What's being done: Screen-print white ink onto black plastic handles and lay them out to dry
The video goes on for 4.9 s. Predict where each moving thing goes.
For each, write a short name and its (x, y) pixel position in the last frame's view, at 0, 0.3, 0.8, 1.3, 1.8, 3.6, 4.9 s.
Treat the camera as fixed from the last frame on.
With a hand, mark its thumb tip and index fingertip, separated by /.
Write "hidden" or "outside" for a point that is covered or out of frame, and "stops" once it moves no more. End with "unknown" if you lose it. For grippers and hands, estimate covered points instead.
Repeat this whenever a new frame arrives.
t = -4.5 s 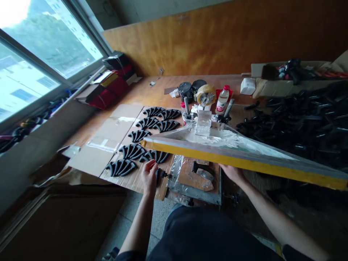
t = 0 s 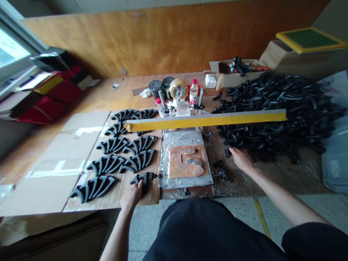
screen-printing frame with yellow edge: (201, 120) (201, 120) (198, 153) (195, 157) (195, 157) (206, 119) (197, 157)
ink-covered squeegee block: (183, 109) (183, 109) (183, 109) (186, 145) (187, 162) (183, 109) (183, 109)
black plastic handle: (227, 151) (186, 158) hidden hidden hidden hidden (130, 189)
right hand: (231, 155)/(226, 150) (188, 159)/(184, 157) (203, 153)/(200, 153) (187, 150)/(184, 149) (193, 162)/(185, 163) (230, 145)/(228, 141) (216, 138)/(214, 136)

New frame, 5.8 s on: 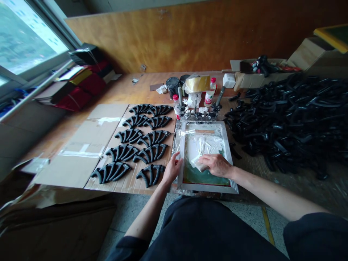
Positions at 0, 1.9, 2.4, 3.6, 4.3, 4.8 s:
screen-printing frame with yellow edge: (206, 157) (237, 117) (222, 138) (206, 156) (238, 114) (228, 118)
ink-covered squeegee block: (200, 163) (199, 105) (199, 105) (201, 163) (200, 130) (199, 107)
black plastic handle: hidden (198, 156) (197, 159) hidden (202, 155) (173, 172)
right hand: (203, 163)/(197, 163) (201, 156)/(198, 154) (200, 164)/(197, 157) (204, 162)/(197, 161) (213, 143)/(216, 145) (214, 151)/(213, 153)

